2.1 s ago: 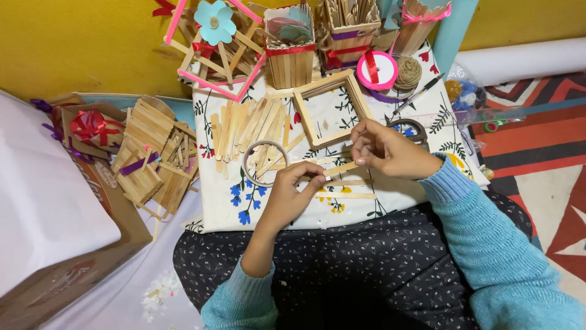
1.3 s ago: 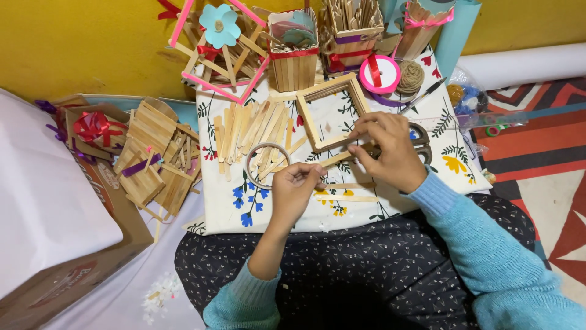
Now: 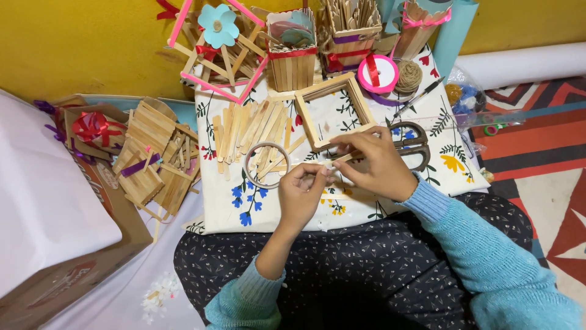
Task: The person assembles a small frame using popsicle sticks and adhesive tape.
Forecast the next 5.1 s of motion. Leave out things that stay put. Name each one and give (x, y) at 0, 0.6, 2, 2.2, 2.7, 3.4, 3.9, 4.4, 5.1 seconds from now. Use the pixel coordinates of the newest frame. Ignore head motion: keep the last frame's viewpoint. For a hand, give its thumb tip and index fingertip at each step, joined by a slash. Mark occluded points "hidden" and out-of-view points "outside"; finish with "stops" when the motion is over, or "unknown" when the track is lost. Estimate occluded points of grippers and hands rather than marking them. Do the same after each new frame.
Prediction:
wooden popsicle stick: (343, 159) (342, 162) (345, 163) (345, 164) (345, 164) (345, 164) (338, 165) (329, 160) (326, 151)
left hand: (326, 171)/(328, 169) (325, 167)/(332, 169) (332, 173)/(333, 168) (330, 173)/(332, 168) (332, 172)/(334, 168) (333, 174)/(334, 169) (327, 170)/(328, 166) (301, 163)/(307, 162) (289, 162)/(293, 162)
right hand: (334, 165)/(334, 147) (340, 160)/(340, 162) (340, 167)/(340, 166) (338, 170)/(338, 164) (339, 170)/(338, 166) (340, 172)/(338, 166) (331, 164)/(336, 162) (346, 148)/(357, 147) (358, 149)/(352, 145)

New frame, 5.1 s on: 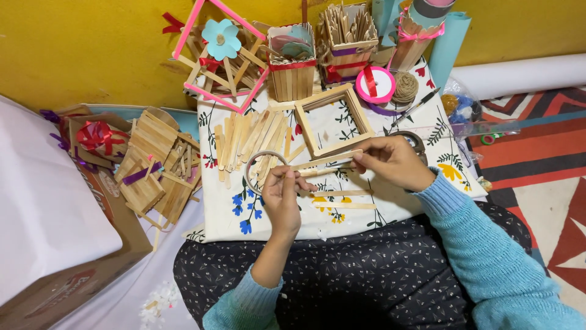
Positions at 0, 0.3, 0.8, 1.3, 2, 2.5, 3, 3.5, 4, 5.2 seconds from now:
square popsicle stick frame: (334, 120) (334, 120) (334, 120) (332, 124) (340, 136) stops
wooden popsicle stick: (325, 160) (332, 168) (356, 150) (349, 121) (327, 154) (330, 155) (333, 156) stops
left hand: (289, 171)/(292, 171) (302, 171)/(300, 172) (327, 173)/(307, 143) (334, 176)/(345, 164) (306, 151)/(301, 140) (305, 151)/(304, 142) (306, 150)/(305, 143) (306, 151)/(306, 144) (306, 153)/(306, 143) (305, 156)/(309, 147)
right hand: (356, 159)/(350, 155) (373, 169)/(365, 160) (382, 156)/(379, 152) (367, 130)/(368, 128) (355, 159)/(352, 162) (361, 165)/(355, 158) (363, 170)/(357, 160) (364, 172)/(359, 163) (362, 173)/(359, 164) (359, 177)/(357, 164)

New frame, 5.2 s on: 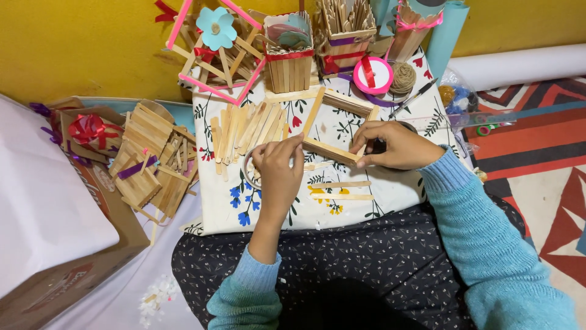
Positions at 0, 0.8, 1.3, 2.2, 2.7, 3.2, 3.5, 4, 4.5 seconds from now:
square popsicle stick frame: (340, 126) (354, 109) (334, 111) stops
thin white adhesive tape roll: (263, 167) (265, 163) (281, 147) (308, 164) (307, 168) (311, 170) (313, 173) (313, 164) (320, 163)
dark-handled scissors: (395, 144) (395, 144) (395, 144) (381, 151) (383, 152) (375, 153) (371, 155) (382, 149) (372, 152)
wooden popsicle stick: (330, 148) (340, 119) hidden hidden hidden hidden hidden hidden hidden
left hand: (301, 145)/(305, 136) (287, 181)/(279, 173) (290, 170)/(289, 153) (314, 171)/(308, 147) (312, 174)/(306, 147) (314, 177)/(312, 153) (316, 180)/(314, 155) (313, 181)/(309, 155) (321, 179)/(323, 150)
right hand: (356, 167)/(354, 153) (371, 146)/(367, 130) (330, 147)/(321, 130) (397, 157)/(387, 137) (394, 176)/(404, 149) (378, 180)/(387, 153) (374, 178)/(380, 153) (392, 168)/(394, 150) (384, 161)/(379, 143)

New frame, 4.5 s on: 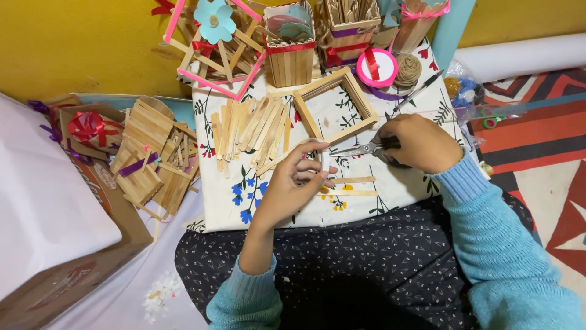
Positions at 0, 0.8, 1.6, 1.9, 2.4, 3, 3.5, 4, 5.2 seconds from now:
thin white adhesive tape roll: (323, 159) (280, 160) (273, 164) (273, 164) (273, 164) (273, 164) (273, 164) (273, 164) (251, 149)
dark-handled scissors: (377, 148) (412, 138) stops
wooden popsicle stick: (349, 180) (339, 180) (352, 151) (348, 154) (344, 153) (344, 154) (345, 154) (336, 157) hidden
left hand: (325, 175)/(326, 146) (296, 176)/(293, 137) (332, 165)/(330, 160) (334, 157)/(334, 153) (333, 157)/(334, 151) (334, 158)/(334, 152) (338, 161)/(337, 154) (321, 159)/(318, 154) (274, 166)/(272, 158)
right hand: (389, 156)/(384, 138) (359, 174)/(349, 166) (375, 147)/(374, 130) (354, 148)/(353, 148) (348, 158)/(347, 156) (345, 158)/(348, 157) (341, 163)/(349, 161) (350, 157)/(349, 153) (325, 178)/(313, 156)

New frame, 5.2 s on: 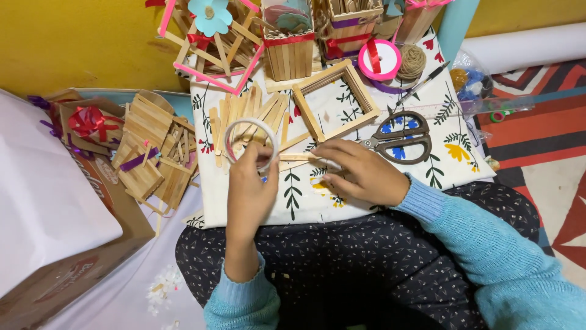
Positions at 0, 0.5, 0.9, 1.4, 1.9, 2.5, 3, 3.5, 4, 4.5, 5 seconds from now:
thin white adhesive tape roll: (251, 145) (277, 140) (299, 145) (309, 151) (301, 155) (301, 159) (310, 170) (313, 160) (301, 152) (311, 160) (284, 153)
dark-handled scissors: (389, 139) (389, 139) (389, 139) (389, 139) (378, 146) (377, 146) (367, 155) (373, 151) (383, 139) (411, 133) (411, 133)
wooden popsicle stick: (350, 191) (350, 191) (350, 191) (363, 186) stops
left hand: (274, 162)/(273, 154) (286, 161)/(262, 126) (304, 167)/(299, 142) (310, 171)/(308, 143) (301, 164)/(294, 145) (305, 172)/(301, 149) (313, 179)/(311, 155) (312, 179)/(309, 161) (308, 173)/(310, 145) (326, 179)/(336, 148) (302, 169)/(299, 127)
right hand: (326, 175)/(314, 152) (316, 161)/(314, 161) (324, 146)/(321, 140) (343, 140)/(330, 126) (401, 154)/(392, 136) (389, 176)/(395, 140) (384, 175)/(383, 146) (395, 166)/(391, 145) (402, 147)/(393, 127) (343, 154)/(342, 150) (369, 164)/(358, 150)

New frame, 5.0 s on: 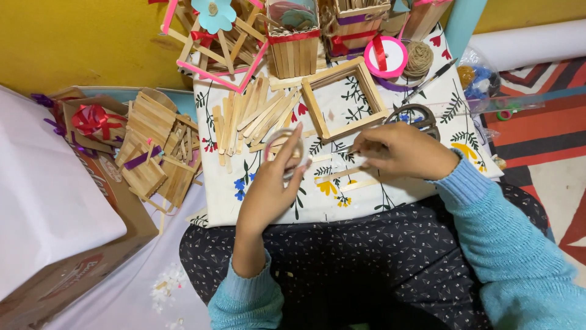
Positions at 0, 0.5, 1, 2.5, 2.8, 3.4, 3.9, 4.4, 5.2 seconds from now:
thin white adhesive tape roll: (285, 152) (271, 147) stops
wooden popsicle stick: (342, 173) (352, 173) (333, 147) (339, 150) (339, 149) (335, 152) (335, 153) (344, 150) (298, 154)
left hand: (302, 167)/(299, 125) (333, 187)/(337, 177) (329, 165)/(326, 163) (332, 153)/(334, 149) (334, 153)/(335, 149) (328, 154)/(330, 150) (332, 155)/(333, 150) (332, 156)/(330, 152) (273, 144)/(277, 142)
right hand: (370, 162)/(358, 148) (374, 171)/(360, 151) (354, 144)/(363, 92) (343, 150)/(343, 150) (339, 151)/(342, 151) (341, 152)/(339, 150) (343, 153)/(341, 151) (339, 151)/(352, 143) (346, 157)/(344, 155)

